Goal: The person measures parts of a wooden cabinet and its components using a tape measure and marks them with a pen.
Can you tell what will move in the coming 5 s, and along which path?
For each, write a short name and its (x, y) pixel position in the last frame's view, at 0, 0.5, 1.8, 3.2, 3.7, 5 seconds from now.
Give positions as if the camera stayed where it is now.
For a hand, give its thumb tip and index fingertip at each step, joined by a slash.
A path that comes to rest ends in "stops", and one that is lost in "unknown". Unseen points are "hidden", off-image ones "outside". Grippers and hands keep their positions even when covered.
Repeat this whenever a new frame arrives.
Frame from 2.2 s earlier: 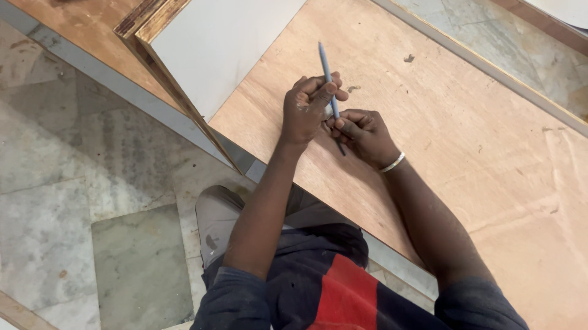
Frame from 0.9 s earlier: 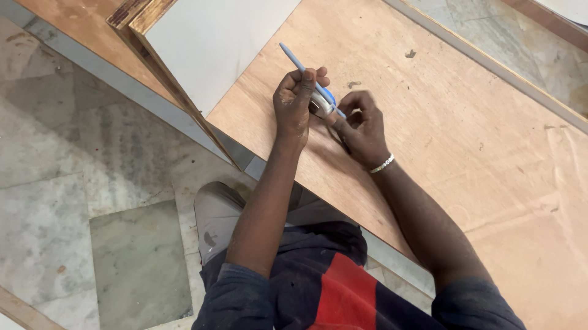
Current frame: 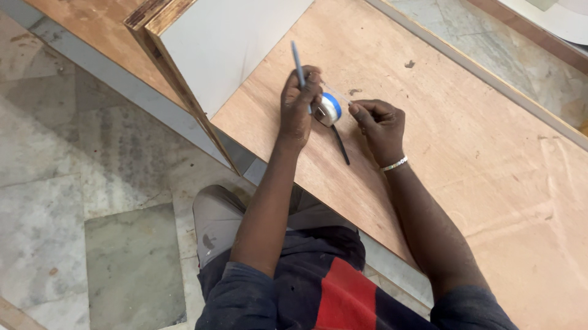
light blue pen: (301, 77) (312, 79) (285, 82) (322, 88) (327, 94) (328, 96)
left hand: (314, 74)/(316, 77) (328, 82)/(336, 79) (277, 73)/(286, 73) (323, 87)/(324, 80) (333, 95)/(332, 87) (335, 99)/(334, 89)
right hand: (354, 106)/(353, 106) (356, 104)/(349, 107) (366, 111)/(368, 109) (357, 104)/(358, 97) (376, 95)/(365, 116) (371, 96)/(364, 117)

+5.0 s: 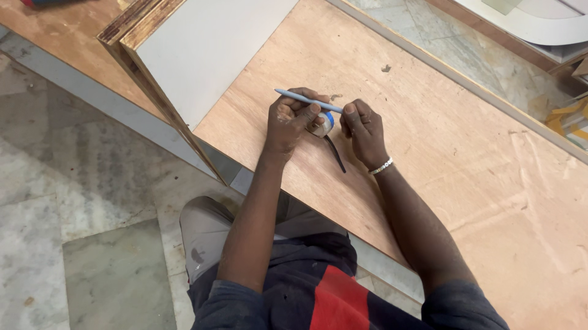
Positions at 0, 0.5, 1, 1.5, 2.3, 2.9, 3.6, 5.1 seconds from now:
light blue pen: (311, 101) (310, 95) (350, 71) outside (230, 26) (165, 177) outside outside
blue and white tape measure: (322, 123) (322, 123) (308, 103) (293, 82) (178, 61) (189, 246) outside outside
left hand: (317, 104)/(316, 94) (317, 98)/(316, 91) (323, 124)/(309, 85) (298, 80)/(295, 66) (180, 33)/(180, 33) (144, 246)/(151, 233) outside outside
right hand: (352, 100)/(346, 121) (351, 96)/(346, 118) (384, 71)/(378, 73) outside (241, 32)/(244, 30) (161, 154)/(171, 161) outside outside

